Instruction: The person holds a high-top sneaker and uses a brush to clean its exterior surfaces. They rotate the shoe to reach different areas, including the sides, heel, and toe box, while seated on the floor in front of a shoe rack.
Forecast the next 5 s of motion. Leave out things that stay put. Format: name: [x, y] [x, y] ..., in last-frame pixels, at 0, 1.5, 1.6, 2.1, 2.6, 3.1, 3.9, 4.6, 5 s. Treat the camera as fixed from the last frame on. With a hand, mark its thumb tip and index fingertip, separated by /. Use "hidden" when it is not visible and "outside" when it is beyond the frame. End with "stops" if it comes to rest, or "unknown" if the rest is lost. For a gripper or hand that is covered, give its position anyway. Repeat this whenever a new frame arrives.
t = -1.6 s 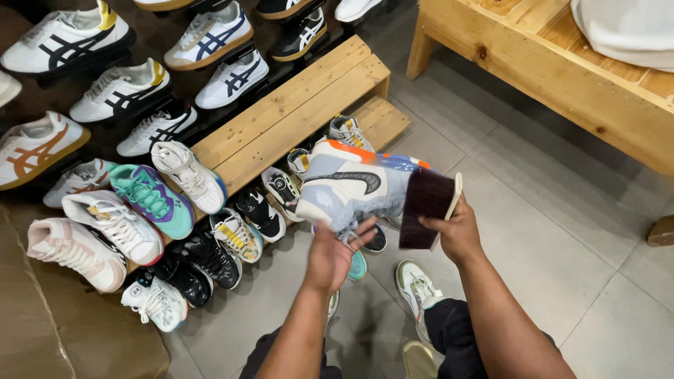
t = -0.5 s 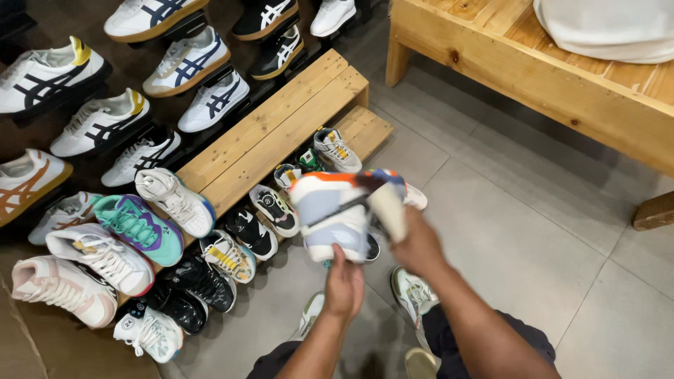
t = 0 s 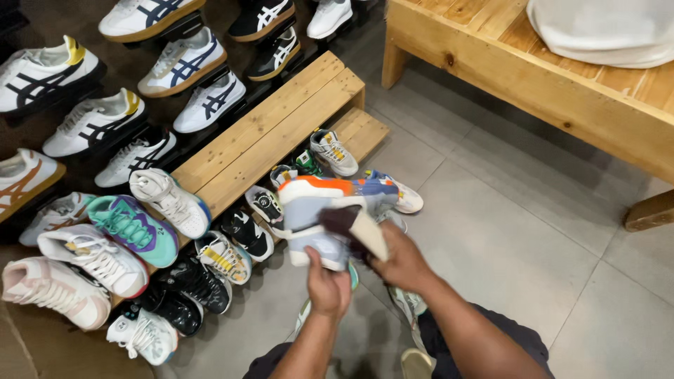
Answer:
light blue and white high-top sneaker: [324, 213] [317, 213] [311, 215] [327, 219] [312, 215] [310, 218] [335, 223] [328, 217] [326, 217]
dark-bristled brush with cream back: [356, 231] [372, 229] [415, 214] [383, 215] [367, 234] [405, 218] [388, 233] [391, 204] [371, 217]
left hand: [308, 254]/[323, 231] [302, 258]/[310, 233] [297, 263]/[302, 231] [317, 267]/[317, 241] [294, 257]/[303, 231] [294, 267]/[303, 235] [338, 281]/[330, 253] [303, 256]/[323, 227] [319, 260]/[331, 236]
right hand: [374, 263]/[372, 246] [378, 251]/[380, 219] [405, 226]/[421, 211] [383, 250]/[390, 213] [366, 253]/[375, 222] [398, 230]/[412, 217] [381, 248]/[388, 215] [394, 240]/[406, 209] [378, 259]/[379, 228]

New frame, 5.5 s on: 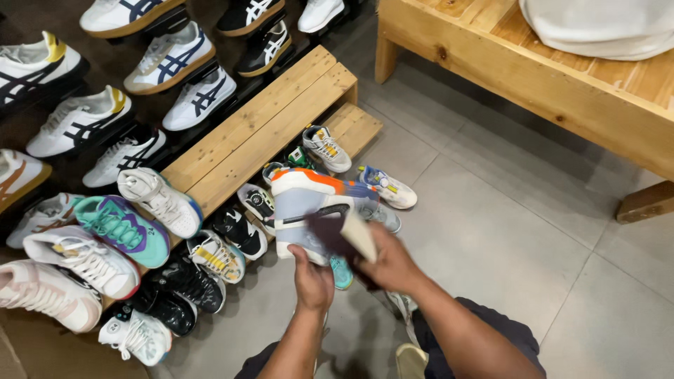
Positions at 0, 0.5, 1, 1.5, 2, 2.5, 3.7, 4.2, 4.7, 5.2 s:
light blue and white high-top sneaker: [311, 207] [305, 211] [314, 216] [312, 219] [312, 218] [321, 221] [312, 219] [315, 217] [326, 215] [341, 222]
dark-bristled brush with cream back: [347, 238] [396, 212] [373, 217] [368, 234] [392, 222] [371, 231] [367, 239] [381, 224] [395, 221] [380, 230]
left hand: [291, 252]/[313, 226] [286, 262]/[297, 230] [319, 264]/[332, 250] [311, 266]/[318, 242] [305, 271]/[307, 245] [325, 272]/[322, 252] [315, 267]/[336, 251] [311, 266]/[317, 243] [327, 262]/[334, 245] [342, 273]/[337, 243]
right hand: [357, 264]/[355, 235] [390, 226]/[403, 207] [371, 245]/[381, 207] [365, 252]/[370, 213] [386, 230]/[397, 213] [366, 248]/[374, 209] [368, 258]/[369, 219] [376, 234]/[383, 209] [389, 226]/[400, 208] [374, 239]/[378, 217]

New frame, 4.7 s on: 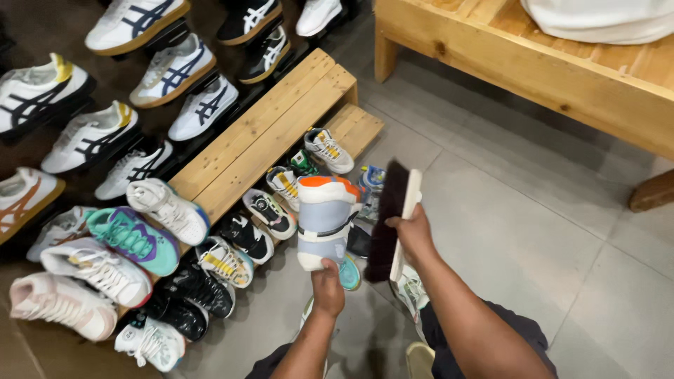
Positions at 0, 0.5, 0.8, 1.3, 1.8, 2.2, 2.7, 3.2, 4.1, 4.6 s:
light blue and white high-top sneaker: [325, 219] [340, 225] [327, 225] [325, 226] [312, 221] [309, 216] [317, 214] [302, 218] [327, 219] [318, 221]
dark-bristled brush with cream back: [394, 222] [379, 231] [391, 226] [370, 238] [365, 223] [387, 216] [340, 236] [359, 227] [370, 233] [381, 228]
left hand: [327, 266]/[334, 248] [342, 276]/[337, 246] [333, 275]/[323, 248] [334, 275]/[328, 246] [300, 264]/[309, 236] [300, 254]/[308, 234] [308, 258]/[330, 242] [293, 262]/[302, 236] [336, 263]/[337, 240] [330, 273]/[328, 244]
right hand: [388, 227]/[398, 209] [373, 240]/[377, 219] [384, 231]/[391, 211] [365, 252]/[370, 216] [369, 250]/[378, 214] [386, 232]/[395, 211] [357, 276]/[360, 260] [367, 254]/[366, 221] [366, 249]/[371, 209] [377, 238]/[386, 220]

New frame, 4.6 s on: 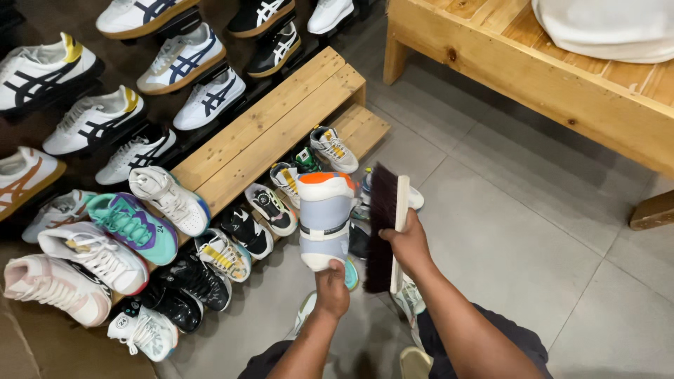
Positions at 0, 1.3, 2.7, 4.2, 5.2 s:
light blue and white high-top sneaker: [325, 217] [308, 212] [317, 213] [360, 217] [361, 202]
dark-bristled brush with cream back: [388, 228] [368, 235] [368, 235] [401, 236] [425, 214]
left hand: [335, 270]/[333, 241] [300, 258]/[303, 234] [305, 260]/[312, 235] [352, 264]/[339, 238] [332, 260]/[300, 215]
right hand: [383, 238]/[392, 220] [367, 255]/[373, 220] [370, 256]/[374, 216] [396, 250]/[399, 242] [426, 218]/[423, 195]

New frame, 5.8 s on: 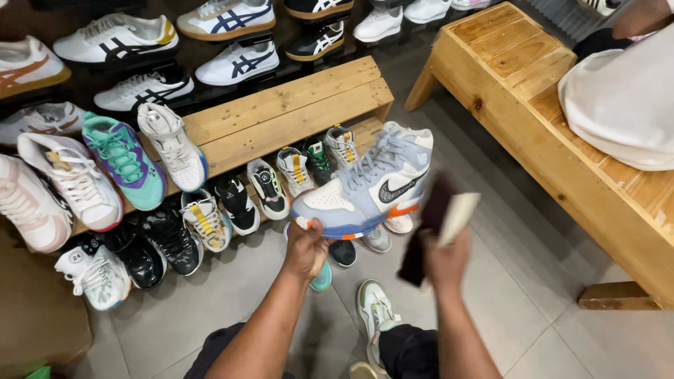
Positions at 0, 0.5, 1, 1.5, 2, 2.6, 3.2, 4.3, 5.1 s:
light blue and white high-top sneaker: [366, 187] [373, 190] [362, 199] [365, 192] [358, 187] [357, 184] [355, 189] [356, 191] [358, 203]
dark-bristled brush with cream back: [439, 225] [373, 236] [408, 231] [396, 226] [354, 252] [414, 229] [385, 241] [374, 249] [403, 238]
left hand: [316, 223]/[317, 198] [340, 235]/[319, 199] [337, 239]/[314, 196] [341, 233]/[318, 198] [314, 221]/[306, 204] [312, 221]/[301, 203] [314, 220]/[301, 199] [328, 226]/[308, 206] [353, 245]/[322, 207]
right hand: [428, 239]/[438, 229] [366, 268]/[380, 252] [398, 249]/[406, 239] [385, 255]/[402, 237] [358, 278]/[368, 262] [402, 243]/[422, 225] [376, 259]/[389, 240] [370, 270]/[380, 234] [397, 256]/[408, 231]

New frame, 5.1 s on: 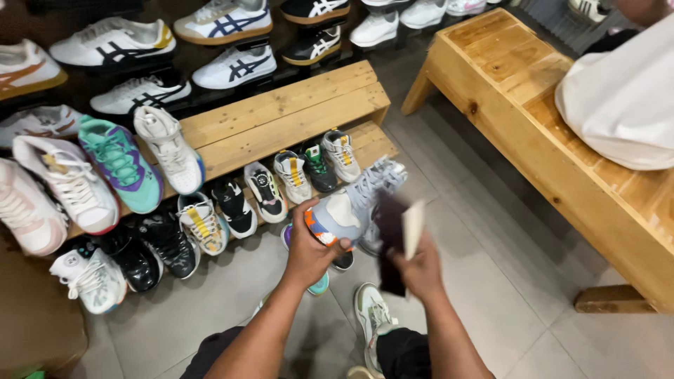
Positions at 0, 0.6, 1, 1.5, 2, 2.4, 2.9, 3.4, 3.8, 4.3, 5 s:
light blue and white high-top sneaker: [354, 204] [359, 197] [352, 195] [347, 201] [350, 193] [349, 195] [350, 195] [338, 196] [341, 198] [347, 197] [341, 197]
dark-bristled brush with cream back: [399, 240] [366, 257] [365, 258] [402, 235] [396, 239] [389, 244] [359, 258] [387, 245] [389, 242] [410, 240] [389, 241]
left hand: [349, 246]/[318, 209] [355, 241]/[321, 204] [347, 233]/[312, 206] [327, 228]/[306, 210] [318, 224]/[305, 209] [323, 220]/[302, 211] [317, 223]/[306, 219] [304, 223]/[295, 211] [308, 226]/[302, 219] [309, 227]/[301, 217] [310, 221]/[291, 214]
right hand: [393, 257]/[404, 233] [357, 280]/[366, 252] [359, 279]/[364, 248] [395, 253]/[406, 235] [391, 255]/[405, 231] [375, 255]/[392, 238] [355, 276]/[359, 245] [379, 259]/[384, 239] [380, 258]/[389, 238] [404, 248]/[417, 239] [378, 254]/[392, 235]

